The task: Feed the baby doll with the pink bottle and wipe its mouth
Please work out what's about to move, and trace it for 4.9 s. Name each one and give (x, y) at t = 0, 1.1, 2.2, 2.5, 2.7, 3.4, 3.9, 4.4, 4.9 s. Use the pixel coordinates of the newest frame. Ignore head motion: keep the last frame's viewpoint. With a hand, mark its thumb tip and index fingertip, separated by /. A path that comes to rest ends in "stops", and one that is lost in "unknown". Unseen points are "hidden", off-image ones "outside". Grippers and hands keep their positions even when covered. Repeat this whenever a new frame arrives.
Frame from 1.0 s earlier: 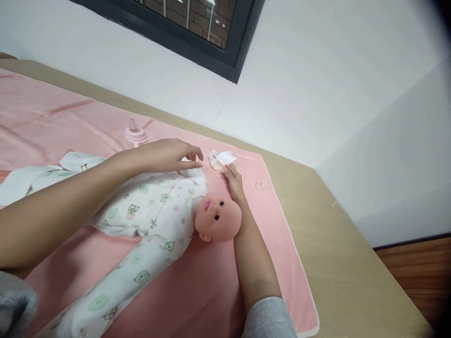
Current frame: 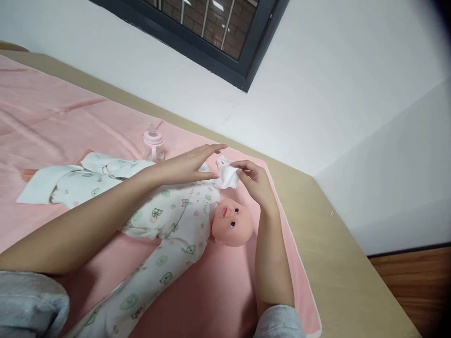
white wipe: (228, 177) (222, 180) (222, 183) (221, 182) (221, 173) (218, 206) (218, 210) (218, 208) (219, 203)
left hand: (219, 176)/(228, 150) (214, 195)/(212, 190) (226, 194)/(228, 186) (227, 189)/(231, 185) (227, 178)/(228, 175) (218, 210)/(208, 208) (215, 212)/(209, 207) (211, 208)/(206, 203) (212, 203)/(208, 203)
right hand: (239, 171)/(230, 166) (238, 171)/(233, 157) (229, 173)/(237, 148) (225, 174)/(234, 148) (226, 176)/(236, 149) (233, 187)/(234, 182) stops

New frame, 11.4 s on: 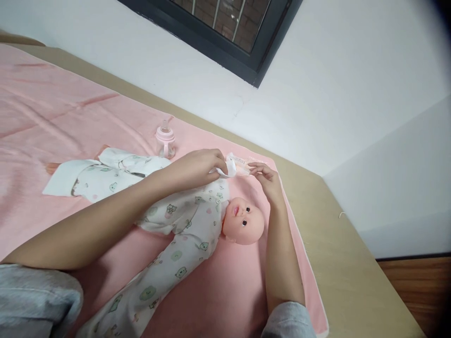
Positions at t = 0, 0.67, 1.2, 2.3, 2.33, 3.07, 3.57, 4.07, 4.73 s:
white wipe: (229, 167) (236, 174) (252, 168) (242, 162) (242, 162) (242, 162) (242, 162) hidden hidden
pink baby bottle: (166, 140) (166, 140) (166, 140) (165, 138) (165, 138) (166, 128) (224, 148) (234, 166) (235, 167)
clear bottle cap: hidden hidden hidden (277, 186) (277, 186) (275, 189) (287, 162) (260, 159) (256, 160)
left hand: (216, 173)/(227, 177) (210, 152)/(216, 153) (169, 117)/(174, 119) unknown
right hand: (254, 174)/(250, 175) (255, 182)/(242, 182) (256, 168)/(255, 161) (272, 184)/(282, 178) (271, 185)/(283, 179) (269, 192)/(282, 188) (286, 160)/(294, 157) (251, 167)/(270, 139) (230, 175)/(273, 141)

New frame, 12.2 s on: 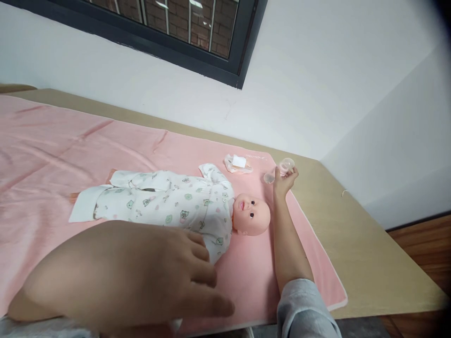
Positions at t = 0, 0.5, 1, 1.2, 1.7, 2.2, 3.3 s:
pink baby bottle: (276, 174) (257, 157) (226, 165) (226, 167) (214, 157) (178, 150) (167, 155)
clear bottle cap: (287, 166) (278, 142) (244, 155) (244, 162) (275, 150) (273, 180) (276, 182)
left hand: (192, 323)/(230, 310) (231, 176)/(239, 162) (234, 178)/(239, 151) (226, 180)/(235, 151) (209, 168)/(218, 149) (182, 159)/(180, 142) (171, 164)/(161, 147)
right hand: (277, 168)/(293, 166) (264, 151)/(273, 141) (225, 170)/(237, 148) (228, 171)/(246, 142) (270, 152)/(285, 135) (269, 181)/(275, 174) (273, 177)/(279, 177)

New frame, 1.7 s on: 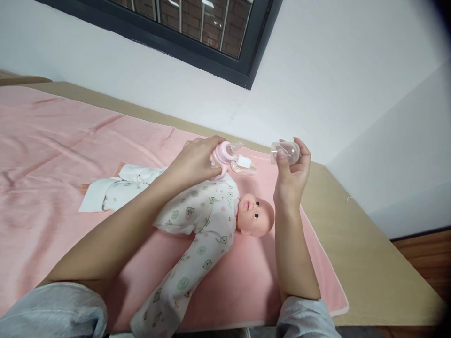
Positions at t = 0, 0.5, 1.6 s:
pink baby bottle: (223, 156) (186, 147) (175, 151)
clear bottle cap: (285, 152) (277, 182) (280, 184)
left hand: (217, 167)/(227, 148) (189, 156)/(188, 140) (178, 160)/(169, 144)
right hand: (280, 154)/(294, 137) (273, 183)/(280, 177) (277, 180)/(283, 180)

